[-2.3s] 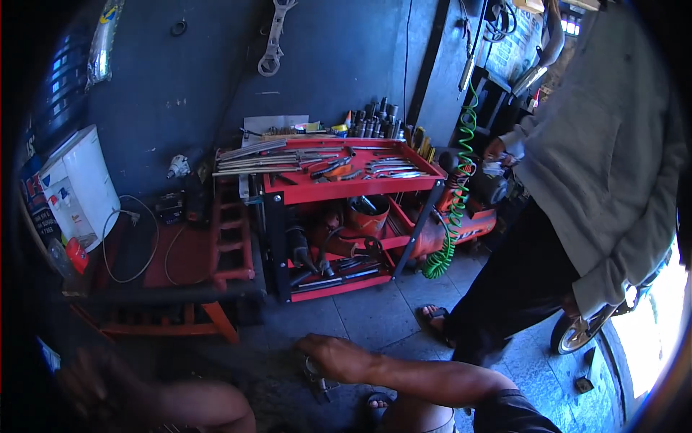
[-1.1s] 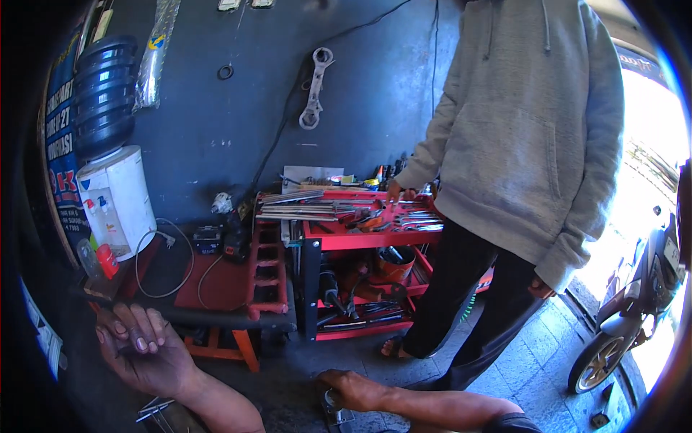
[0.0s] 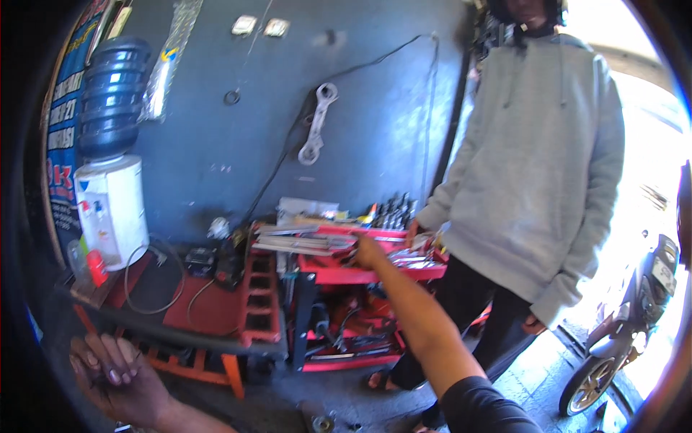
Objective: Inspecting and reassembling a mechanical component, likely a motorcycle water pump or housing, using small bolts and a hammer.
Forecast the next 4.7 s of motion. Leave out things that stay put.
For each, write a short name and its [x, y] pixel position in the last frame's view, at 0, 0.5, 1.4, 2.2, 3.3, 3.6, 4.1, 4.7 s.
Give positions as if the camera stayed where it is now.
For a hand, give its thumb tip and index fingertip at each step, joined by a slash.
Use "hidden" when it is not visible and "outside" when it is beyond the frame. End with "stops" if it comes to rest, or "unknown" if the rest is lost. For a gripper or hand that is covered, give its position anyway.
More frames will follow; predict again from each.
small round bearing: hidden [328, 272] [307, 323] [300, 326] [302, 324] stops
small clear plastic parts bag: hidden [325, 269] [322, 317] [327, 323] [324, 318] stops
left hand: [75, 355]/[98, 371] [202, 303]/[212, 302] [313, 334]/[307, 314] [306, 336]/[299, 318] [309, 337]/[304, 317] [308, 334]/[302, 314] [312, 332]/[307, 312] [303, 330]/[302, 313]
right hand: [351, 260]/[352, 233] [336, 266]/[341, 238] [328, 323]/[335, 272] [323, 330]/[326, 278] [327, 325]/[335, 277] [326, 324]/[334, 277] [330, 322]/[341, 276] [326, 324]/[339, 272]

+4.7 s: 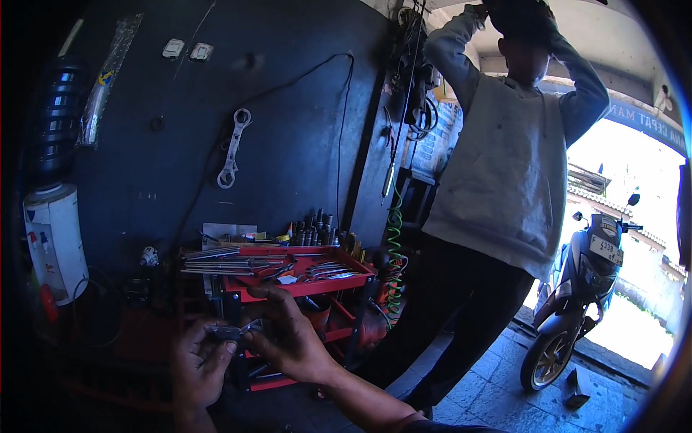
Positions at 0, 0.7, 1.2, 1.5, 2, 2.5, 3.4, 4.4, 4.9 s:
small round bearing: [228, 332] [157, 300] [214, 306] [235, 311] [264, 308] [262, 320] [267, 327] [260, 341] [259, 337]
small clear plastic parts bag: [249, 327] [265, 321] [276, 317] [271, 325] [290, 320] [285, 329] [289, 339] hidden hidden
left hand: [231, 342]/[227, 327] [164, 296]/[165, 289] [209, 301]/[217, 294] [224, 305]/[237, 300] [243, 311]/[261, 321] [244, 324]/[252, 325] [244, 331]/[243, 325] [235, 334]/[233, 332] [231, 325]/[235, 324]
right hand: [248, 335]/[253, 287] [227, 394]/[204, 349] [257, 321]/[265, 293] [249, 335]/[266, 278] [263, 325]/[286, 271] [260, 341]/[272, 275] [265, 347]/[286, 283] [256, 363]/[271, 295] [256, 359]/[271, 293]

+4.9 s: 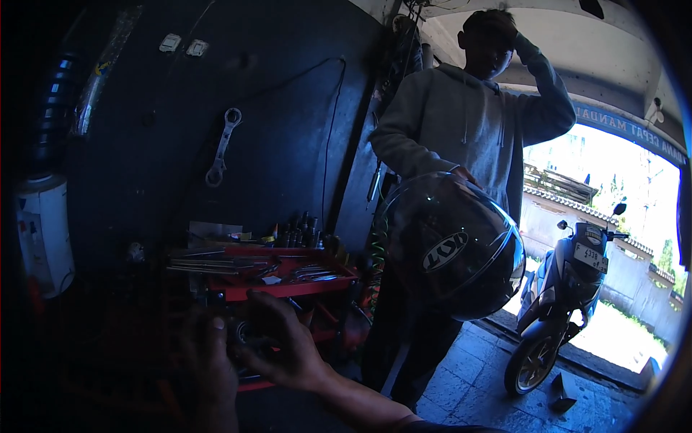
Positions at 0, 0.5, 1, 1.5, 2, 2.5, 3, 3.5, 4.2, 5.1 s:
small round bearing: [242, 332] [242, 331] [239, 329] [235, 328] [244, 321] [243, 322] [238, 323] [237, 313] [245, 322] [237, 327]
left hand: [214, 320]/[219, 319] [217, 314]/[237, 321] [209, 312]/[224, 315] [204, 309]/[226, 306] [219, 302]/[243, 297] [217, 308]/[234, 326] [212, 297]/[218, 312] [233, 321]/[239, 301] [239, 336]/[240, 302] [227, 329]/[240, 319]
right hand: [239, 354]/[254, 289] [238, 349]/[252, 283] [234, 352]/[246, 283] [230, 351]/[241, 281] [245, 339]/[252, 276] [248, 326]/[251, 284] [244, 337]/[252, 293] [247, 330]/[254, 298] [248, 338]/[240, 302] [238, 341]/[233, 308]

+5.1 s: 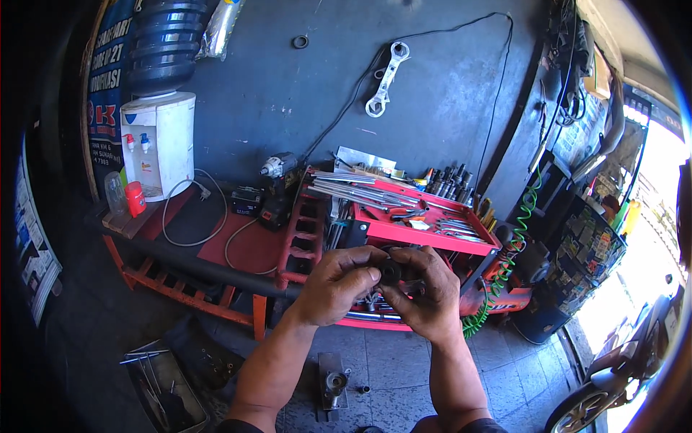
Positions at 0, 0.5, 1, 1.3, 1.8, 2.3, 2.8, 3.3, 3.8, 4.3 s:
small round bearing: [388, 272] [390, 269] [387, 271] [384, 271] [381, 263] [386, 266] [378, 263] [361, 244] [371, 255] [356, 262]
small clear plastic parts bag: [414, 288] [411, 286] [412, 286] [412, 286] [422, 284] [429, 279] [430, 275] [414, 270] hidden hidden
left hand: [376, 271]/[394, 263] [378, 264]/[389, 260] [369, 257]/[394, 265] [363, 254]/[391, 262] [363, 256]/[392, 253] [377, 274]/[394, 249] [360, 259]/[393, 250] [337, 239]/[377, 242] [346, 242]/[373, 249] [344, 259]/[370, 256]
right hand: [381, 287]/[394, 250] [382, 286]/[393, 250] [380, 284]/[394, 252] [379, 286]/[393, 251] [389, 281]/[406, 246] [403, 269]/[417, 245] [404, 275]/[424, 248] [406, 269]/[410, 231] [372, 276]/[389, 228] [358, 277]/[373, 236]

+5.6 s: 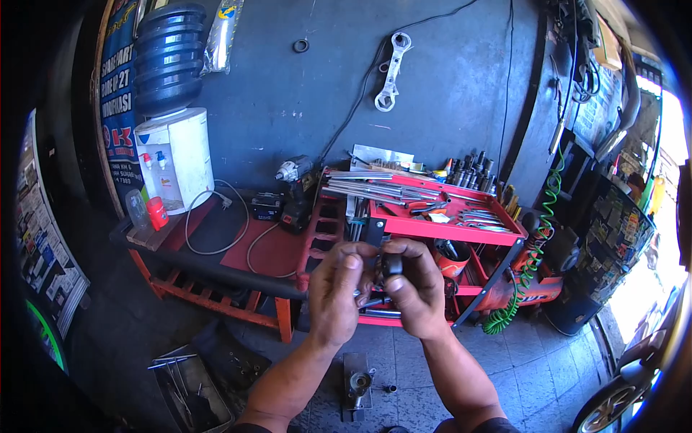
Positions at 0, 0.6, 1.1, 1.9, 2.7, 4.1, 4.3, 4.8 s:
small round bearing: [393, 265] [381, 267] [373, 264] [332, 278] [337, 285] [454, 236] [454, 239] [445, 239]
left hand: [354, 257]/[366, 251] [365, 260]/[377, 267] [356, 253]/[377, 265] [318, 277]/[338, 270] [318, 287]/[337, 270] [325, 279]/[336, 282] [326, 280]/[336, 281] [275, 266]/[283, 253]
right hand: [396, 280]/[391, 244] [374, 287]/[383, 243] [367, 290]/[378, 242] [322, 335]/[339, 236] [335, 326]/[340, 243] [457, 246]/[472, 213] [453, 249]/[466, 216] [443, 248]/[454, 216]

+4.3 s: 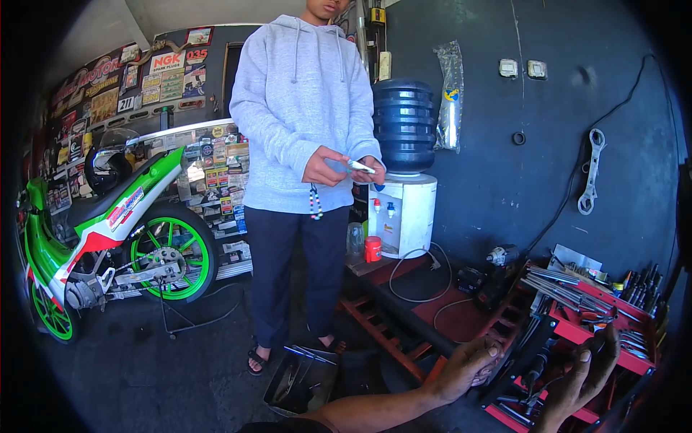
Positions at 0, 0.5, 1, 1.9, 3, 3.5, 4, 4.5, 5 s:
small round bearing: [595, 345] [588, 343] [582, 340] [576, 340] [566, 342] [561, 340] [555, 341] [542, 346] [527, 350]
left hand: [491, 350]/[498, 354] [464, 323]/[473, 316] [465, 327]/[468, 343] [468, 334]/[468, 353] [476, 348]/[476, 363] [478, 350]/[478, 366] [478, 352]/[477, 366] [479, 352]/[480, 365] [483, 357]/[486, 365]
right hand: [590, 353]/[612, 327] [582, 349]/[603, 324] [574, 347]/[594, 323] [567, 346]/[586, 322] [558, 348]/[580, 323] [549, 349]/[576, 321] [542, 349]/[569, 325] [529, 351]/[550, 330] [514, 360]/[534, 338]

